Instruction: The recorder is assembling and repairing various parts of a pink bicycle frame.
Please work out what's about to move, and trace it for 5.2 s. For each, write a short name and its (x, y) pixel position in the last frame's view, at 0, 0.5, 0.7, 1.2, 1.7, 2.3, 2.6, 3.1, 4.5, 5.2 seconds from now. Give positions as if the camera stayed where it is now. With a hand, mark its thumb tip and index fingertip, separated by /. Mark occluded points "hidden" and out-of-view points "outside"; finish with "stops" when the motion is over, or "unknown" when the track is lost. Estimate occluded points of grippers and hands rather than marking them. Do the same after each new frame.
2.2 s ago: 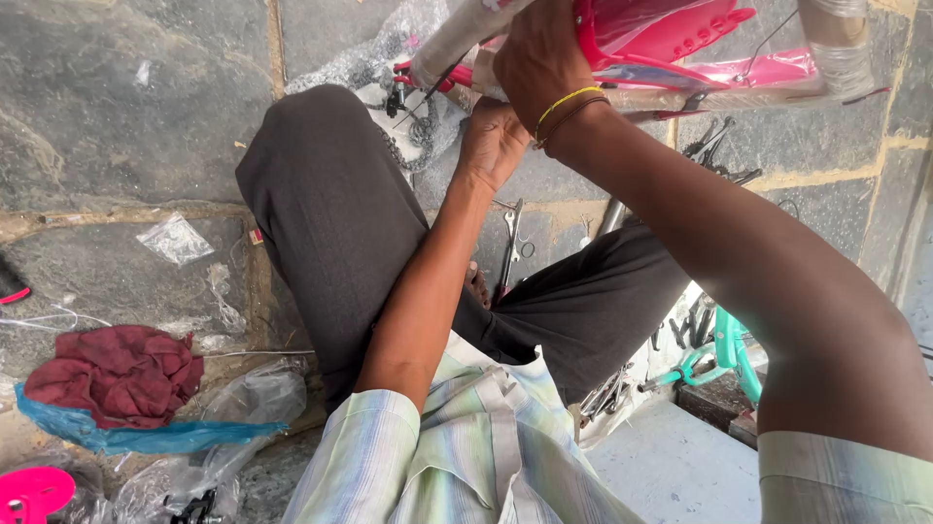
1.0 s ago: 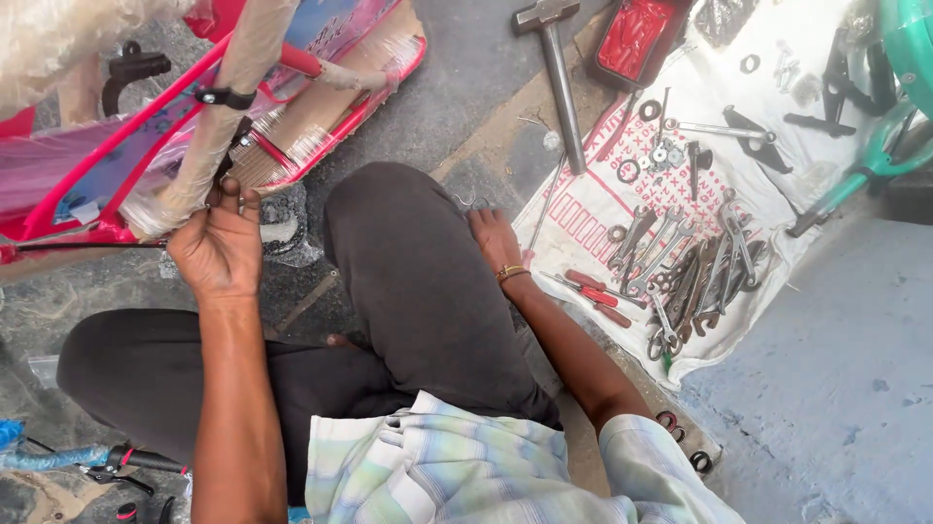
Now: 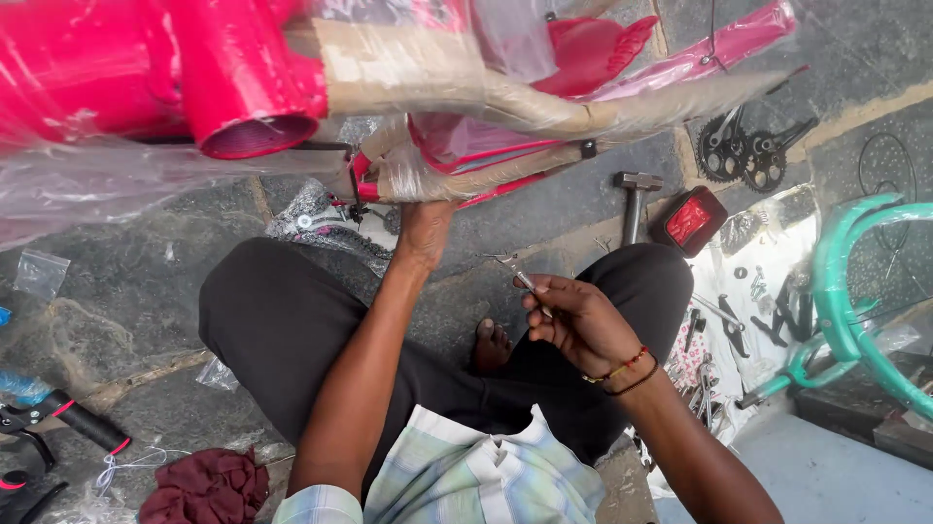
small silver open-ended wrench: (528, 285) (476, 175) (460, 186) (466, 166) (465, 173) (411, 173) (474, 172) (463, 179) (451, 178) (443, 169)
left hand: (456, 194)/(449, 165) (467, 183)/(466, 174) (468, 182)/(471, 180) (465, 185)/(466, 173) (470, 183)/(468, 163) (452, 202)/(453, 201) (473, 178)/(465, 159) (467, 190)/(461, 160) (467, 189)/(464, 188) (467, 176)/(476, 180)
right hand: (536, 270)/(515, 276) (466, 199)/(455, 204) (436, 202)/(423, 203) (455, 193)/(447, 207) (449, 206)/(437, 217) (396, 196)/(385, 204) (463, 206)/(454, 216) (447, 213)/(437, 221) (434, 206)/(428, 218) (420, 191)/(411, 199)

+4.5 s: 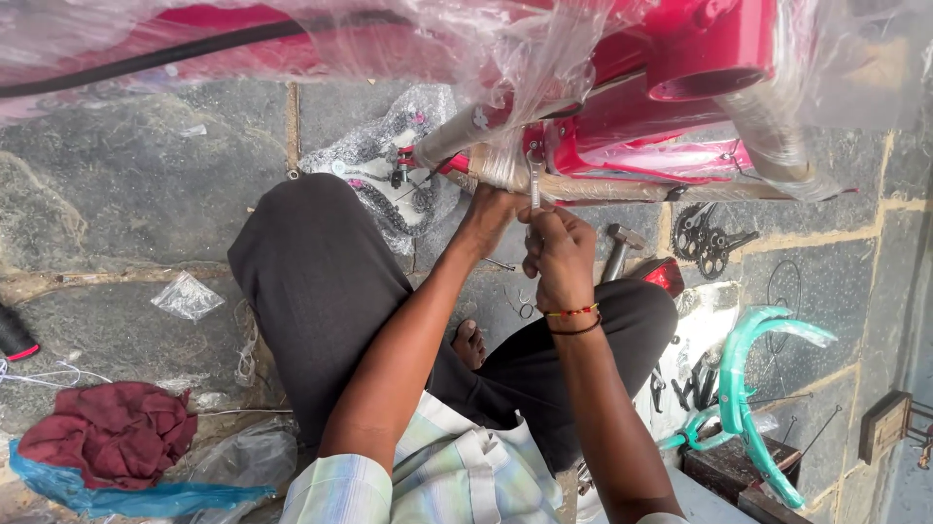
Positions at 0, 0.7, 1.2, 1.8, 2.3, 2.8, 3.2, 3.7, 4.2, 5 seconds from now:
small silver open-ended wrench: (535, 186) (537, 175) (551, 184) (504, 185) (524, 162) (544, 185) (562, 182) (511, 164) (518, 177) (546, 197)
left hand: (533, 200)/(528, 198) (536, 189)/(539, 195) (543, 191)/(547, 183) (475, 187)/(471, 179) (521, 190)/(538, 187) (527, 193)/(531, 187) (524, 200)/(526, 200) (505, 191)/(523, 199) (511, 211)/(525, 200) (518, 195)/(527, 191)
right hand: (540, 210)/(526, 217) (535, 191)/(520, 193) (556, 211)/(536, 216) (507, 186)/(492, 186) (513, 170)/(494, 171) (539, 201)/(523, 207) (557, 211)/(539, 217) (506, 167)/(482, 171) (515, 183)/(498, 187) (540, 222)/(523, 229)

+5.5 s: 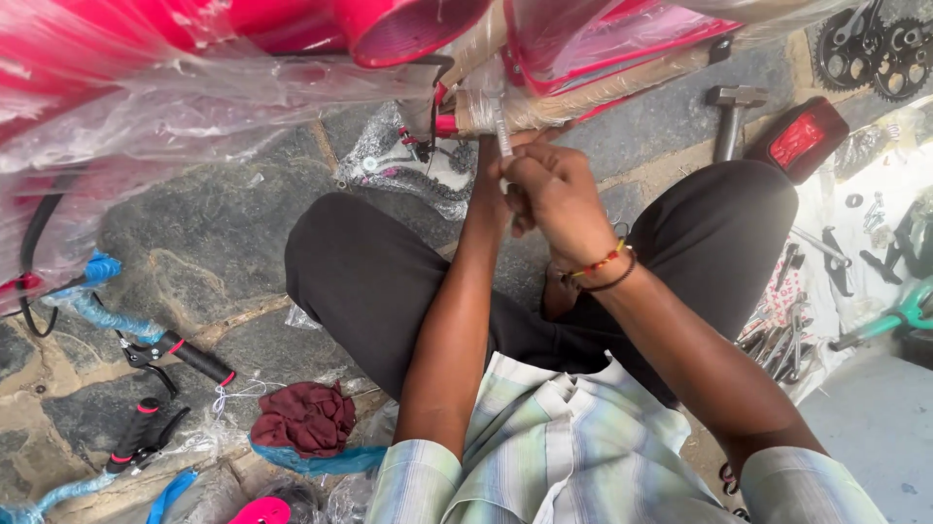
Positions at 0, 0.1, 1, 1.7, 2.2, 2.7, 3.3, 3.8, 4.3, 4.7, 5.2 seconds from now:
small silver open-ended wrench: (503, 137) (541, 118) (517, 140) (548, 131) (508, 142) (485, 127) (508, 117) (478, 106) (480, 100) (520, 125) (524, 124)
left hand: (489, 133)/(506, 117) (522, 125)/(543, 118) (526, 131)/(540, 124) (545, 126)/(553, 110) (549, 137)/(555, 115) (473, 139)/(465, 120) (545, 122)/(552, 132) (555, 124)/(556, 132) (494, 145)/(476, 133) (540, 126)/(541, 139) (551, 124)/(561, 113)
right hand: (507, 160)/(494, 175) (545, 155)/(531, 170) (526, 165)/(511, 177) (556, 157)/(546, 171) (514, 163)/(499, 176) (492, 135)/(484, 148) (504, 125)/(492, 138) (485, 128)/(477, 145) (479, 125)/(466, 137) (518, 141)/(511, 149) (523, 136)/(512, 146)

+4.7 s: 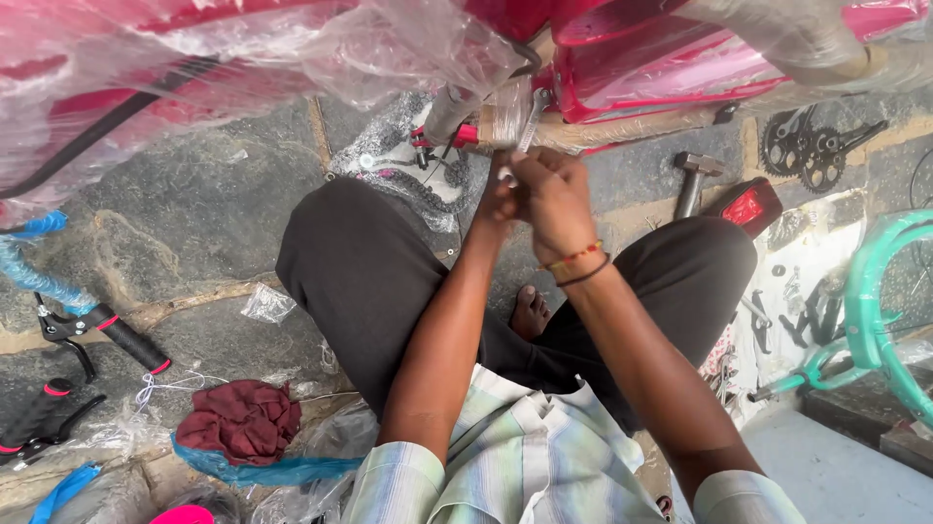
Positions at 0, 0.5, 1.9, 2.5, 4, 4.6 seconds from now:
left hand: (533, 144)/(532, 156) (546, 142)/(555, 133) (541, 160)/(549, 156) (532, 151)/(535, 151) stops
right hand: (523, 150)/(515, 157) (529, 146)/(515, 155) (547, 171)/(530, 179) (532, 157)/(520, 170) (541, 154)/(528, 169) (543, 143)/(530, 164)

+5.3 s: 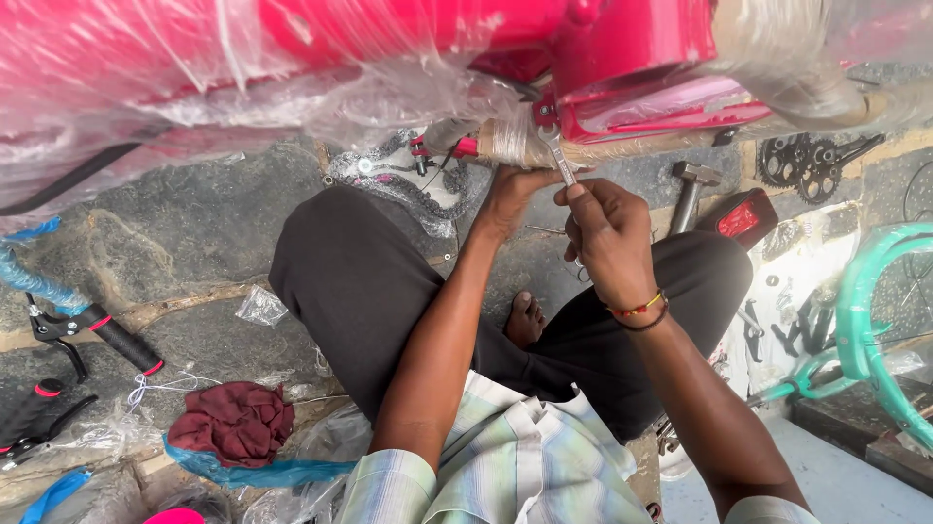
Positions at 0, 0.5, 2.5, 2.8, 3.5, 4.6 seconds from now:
small silver open-ended wrench: (561, 163) (534, 150) (509, 163) (502, 200) (535, 165) hidden
left hand: (560, 167)/(568, 151) (548, 170)/(557, 168) (511, 197)/(537, 193) (516, 194)/(540, 171) (522, 195)/(519, 199) (548, 211)/(567, 197)
right hand: (572, 179)/(556, 197) (532, 171)/(514, 185) (519, 176)/(471, 193) (495, 203)/(480, 224) (544, 177)/(505, 186) (547, 187)/(515, 204)

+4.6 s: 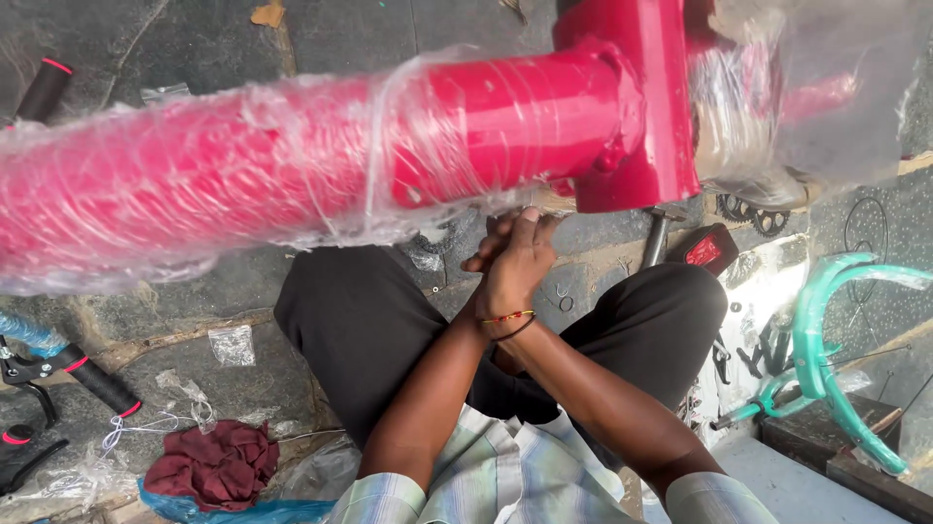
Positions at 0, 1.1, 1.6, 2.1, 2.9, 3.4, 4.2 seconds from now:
small silver open-ended wrench: hidden (522, 175) (515, 178) (502, 172) (601, 410) (602, 397) (604, 377)
left hand: (533, 232)/(550, 218) (514, 199)/(523, 204) (514, 200)/(518, 201) (499, 200)/(500, 208) (477, 218)/(477, 206) (423, 219)/(425, 222) (402, 248)/(380, 226)
right hand: (531, 210)/(501, 226) (531, 189)/(514, 217) (533, 188)/(514, 214) (520, 200)/(499, 225) (608, 420)/(605, 428) (574, 425)/(576, 435) (580, 373)/(585, 374)

